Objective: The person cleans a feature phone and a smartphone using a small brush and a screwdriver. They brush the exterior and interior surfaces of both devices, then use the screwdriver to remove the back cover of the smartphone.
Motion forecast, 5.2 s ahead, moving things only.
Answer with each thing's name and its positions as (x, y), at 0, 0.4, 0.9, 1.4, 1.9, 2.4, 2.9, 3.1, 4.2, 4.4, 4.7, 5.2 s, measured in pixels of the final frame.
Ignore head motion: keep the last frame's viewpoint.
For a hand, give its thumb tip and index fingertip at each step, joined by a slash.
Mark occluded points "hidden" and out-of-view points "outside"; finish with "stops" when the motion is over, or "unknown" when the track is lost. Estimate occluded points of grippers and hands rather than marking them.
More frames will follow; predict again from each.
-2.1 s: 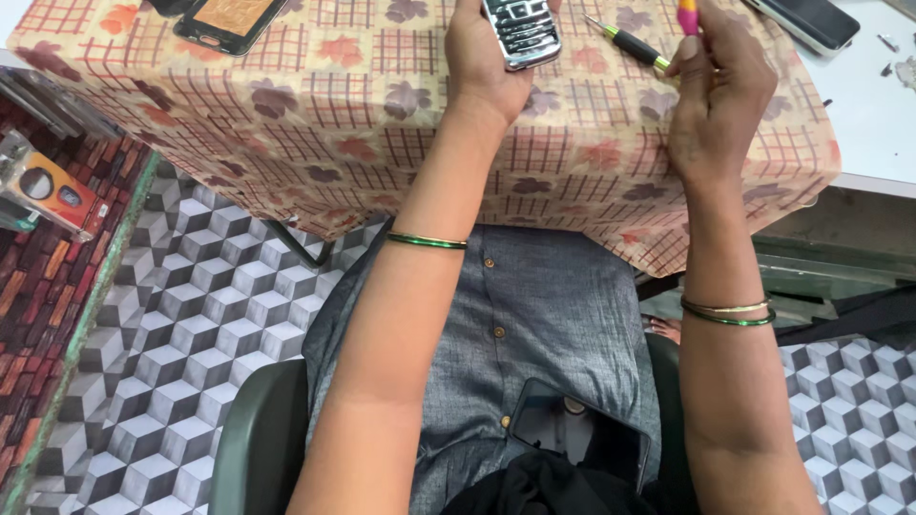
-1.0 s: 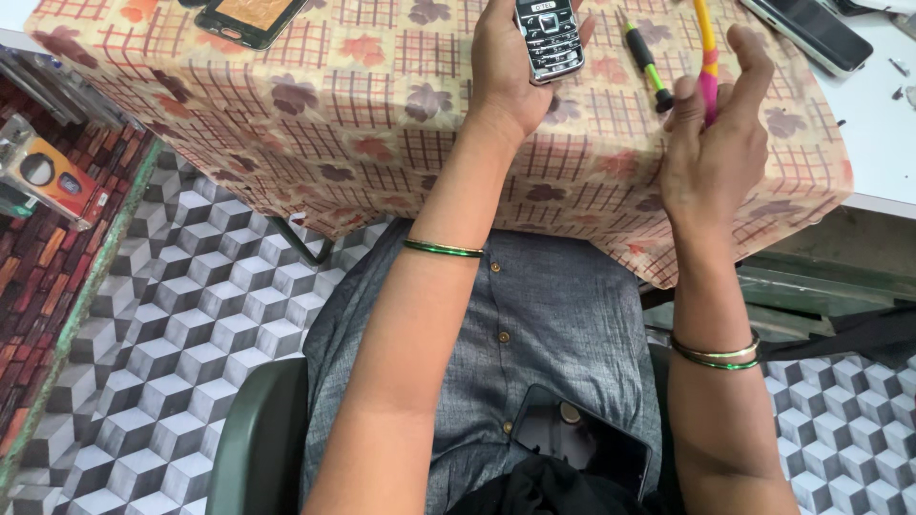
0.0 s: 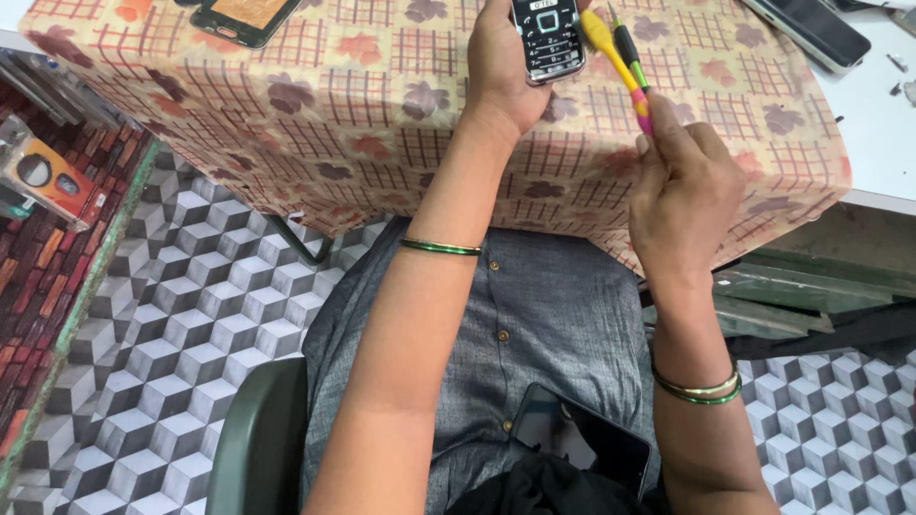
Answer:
black keypad feature phone: (547, 24) (553, 23) (554, 24) (554, 24) (556, 22) (559, 26) (560, 23) (556, 24) (552, 24) (558, 27) (570, 30) (579, 36)
yellow and pink toothbrush: (641, 104) (635, 118) (635, 126) (615, 134) (612, 140) (620, 122) (629, 101) (601, 141) (607, 136) (610, 99) (607, 29) (672, 19)
right hand: (652, 139)/(655, 103) (651, 149)/(651, 116) (651, 161)/(653, 126) (627, 171)/(630, 130) (626, 171)/(630, 131) (630, 162)/(632, 116) (632, 150)/(639, 106) (606, 178)/(616, 141) (611, 174)/(619, 137) (615, 141)/(628, 91) (621, 91)/(628, 35) (667, 31)/outside

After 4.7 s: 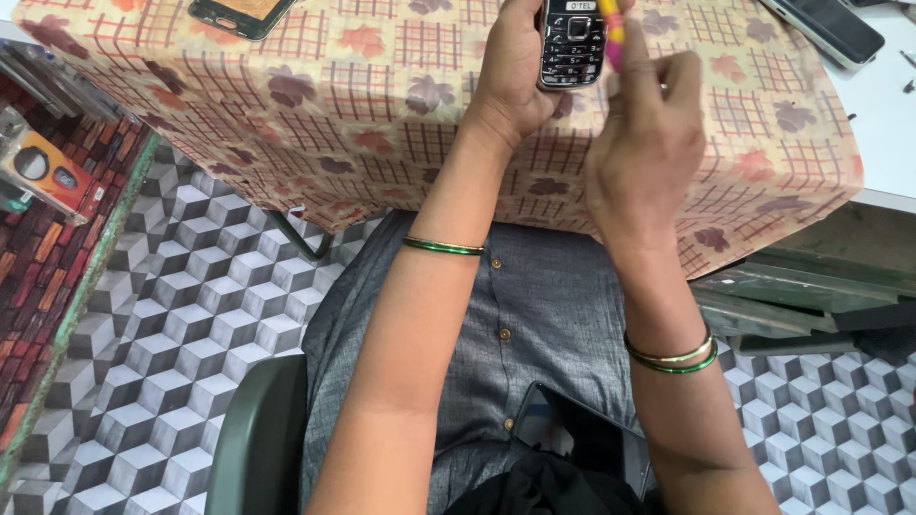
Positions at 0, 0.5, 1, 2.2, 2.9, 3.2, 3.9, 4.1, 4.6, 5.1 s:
yellow and pink toothbrush: (614, 26) (681, 16) (676, 26) (707, 16) (648, 73) (675, 31) (688, 23) (663, 80) (674, 50) (687, 18)
left hand: outside outside outside outside/(599, 3) outside outside outside/(591, 3) outside/(598, 25) outside/(596, 4) outside/(604, 0)
right hand: (627, 89)/(636, 32) (676, 29)/outside (687, 66)/(694, 18) (708, 43)/outside (655, 92)/(663, 57) (681, 65)/(686, 30) (698, 56)/(694, 26) (683, 95)/(675, 72) (690, 66)/(676, 46) (695, 44)/(685, 17)

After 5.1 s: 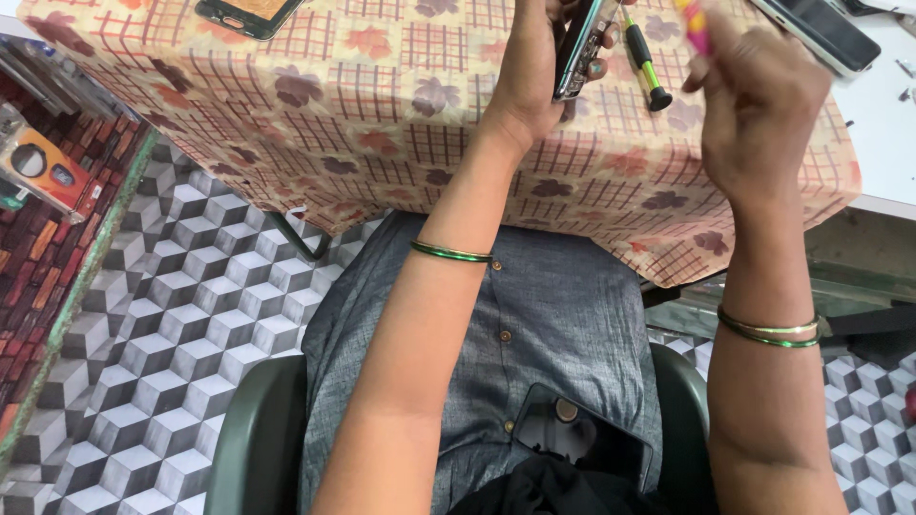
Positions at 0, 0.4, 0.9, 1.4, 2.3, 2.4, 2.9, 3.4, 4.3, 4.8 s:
black keypad feature phone: (582, 39) (593, 34) (597, 45) (605, 28) (600, 38) (604, 39) (609, 32) (607, 19) (582, 22) (577, 9)
yellow and pink toothbrush: (694, 20) (721, 9) (718, 14) (698, 21) (685, 32) (699, 14) (707, 15) (650, 95) (683, 59) (657, 36)
left hand: outside/(610, 2) outside/(627, 2) (632, 6)/(641, 10) outside outside/(618, 11) outside/(618, 13) outside/(623, 6) outside/(609, 14) outside/(599, 4) (622, 5)/outside
right hand: (702, 46)/(692, 19) (723, 43)/outside (713, 60)/(731, 9) (692, 65)/(715, 18) (688, 68)/(703, 26) (704, 53)/(717, 13) (701, 49)/(717, 13) (662, 120)/(663, 84) (682, 94)/(698, 56) (680, 81)/(688, 49)

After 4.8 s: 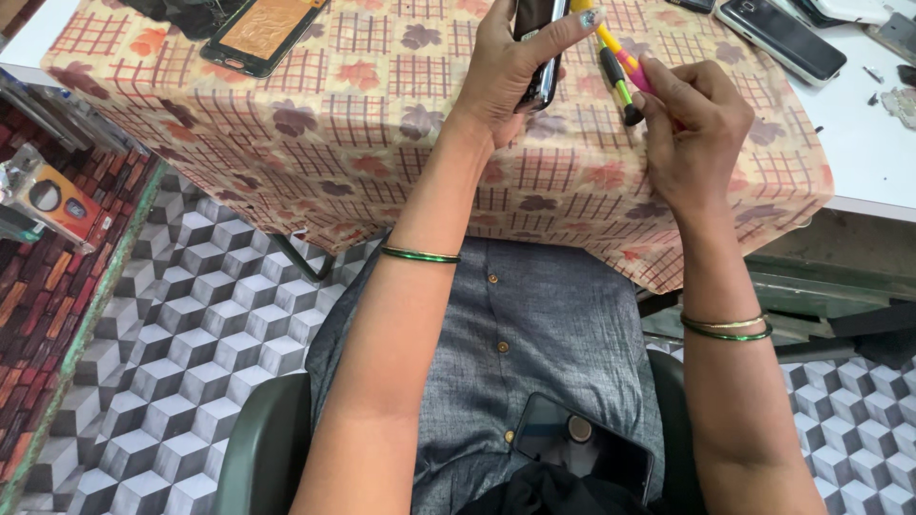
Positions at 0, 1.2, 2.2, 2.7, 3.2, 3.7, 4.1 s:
black keypad feature phone: (540, 34) (533, 30) (528, 27) (521, 22) (535, 31) (508, 39) (506, 36)
yellow and pink toothbrush: (618, 54) (613, 88) (613, 88) (648, 67) (616, 99) (594, 131) (585, 124)
left hand: (579, 29)/(566, 10) (572, 28)/outside (562, 25)/(542, 6) (550, 9)/outside (543, 1)/(553, 21) outside/(525, 2) outside/(526, 3)
right hand: (645, 94)/(649, 65) (650, 299)/(671, 282) (729, 173)/(754, 163) (648, 75)/(655, 60) (626, 118)/(630, 87) (613, 145)/(614, 117) (599, 146)/(604, 115)

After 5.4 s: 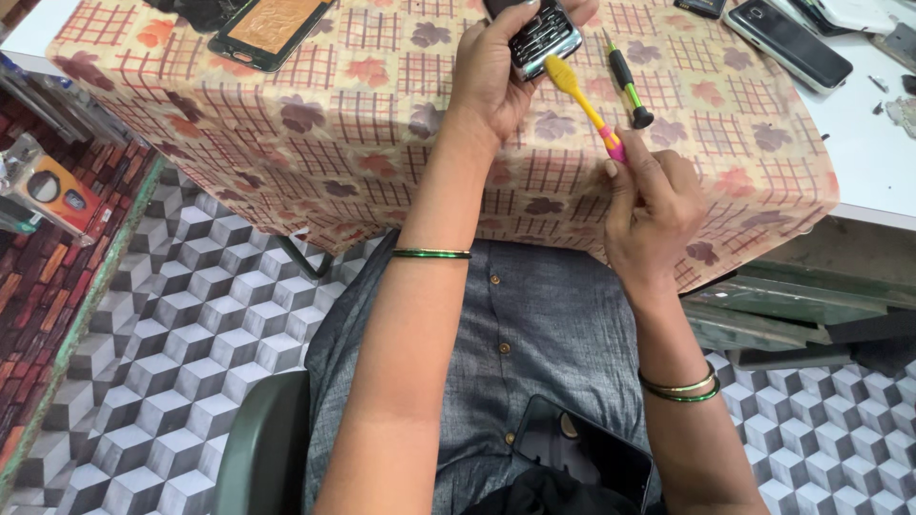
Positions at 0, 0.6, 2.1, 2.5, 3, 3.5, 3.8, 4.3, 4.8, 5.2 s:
black keypad feature phone: (531, 20) (544, 40) (562, 44) (551, 39) (570, 35) (567, 38) (565, 37) (552, 40) (529, 27) (534, 27)
yellow and pink toothbrush: (607, 136) (618, 88) (654, 88) (640, 95) (680, 89) (677, 100) (659, 102) (656, 90) (610, 121) (582, 139)
left hand: outside (544, 12)/(555, 5) (564, 20)/(560, 20) (579, 14)/(565, 20) (536, 5)/(564, 17) (539, 0)/(566, 23) (534, 3)/(557, 17) (515, 0)/(554, 10) (483, 0)/(529, 16) outside/(530, 13)
right hand: (617, 158)/(625, 131) (561, 91)/(585, 46) (567, 69)/(597, 46) (572, 65)/(590, 48) (575, 75)/(618, 36) (576, 64)/(607, 53) (572, 64)/(603, 50) (563, 75)/(595, 64) (616, 141)/(619, 120) (591, 156)/(596, 126)

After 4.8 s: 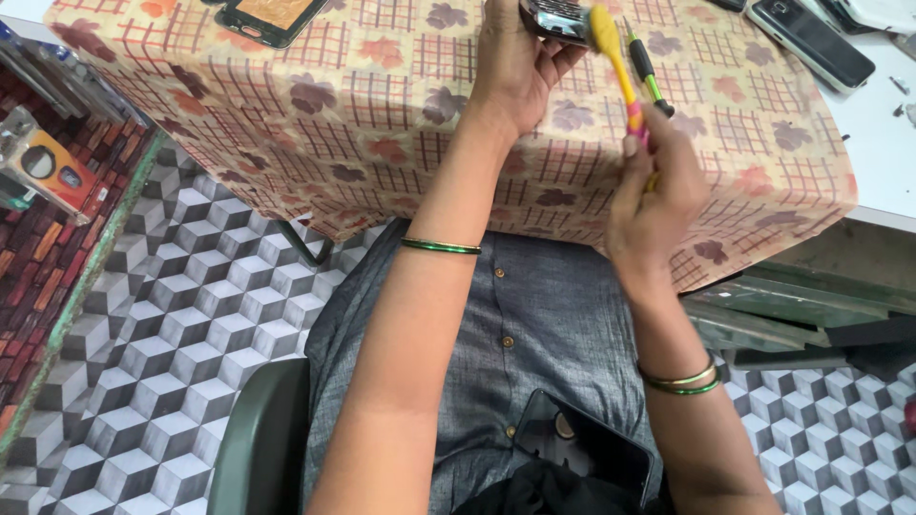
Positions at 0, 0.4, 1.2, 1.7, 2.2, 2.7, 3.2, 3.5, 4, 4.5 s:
black keypad feature phone: (552, 14) (557, 14) (565, 33) (590, 38) (599, 44) (637, 51) (638, 88) (619, 73) (629, 74) (639, 71)
yellow and pink toothbrush: (634, 113) (605, 130) (672, 95) (656, 125) (679, 134) (733, 114) (721, 106) (780, 91) (704, 139) (615, 168)
left hand: outside/(553, 3) outside outside outside (600, 21)/(590, 8) (627, 51)/(616, 18) (632, 106)/(638, 67) (614, 103)/(621, 57) (603, 86)/(624, 53) (596, 88)/(621, 53)
right hand: (640, 134)/(644, 113) (614, 149)/(621, 118) (571, 81)/(599, 63) (601, 93)/(628, 66) (629, 100)/(655, 81) (680, 110)/(696, 86) (685, 116)/(691, 102) (771, 101)/(751, 82) (706, 165)/(716, 138) (627, 199)/(631, 170)

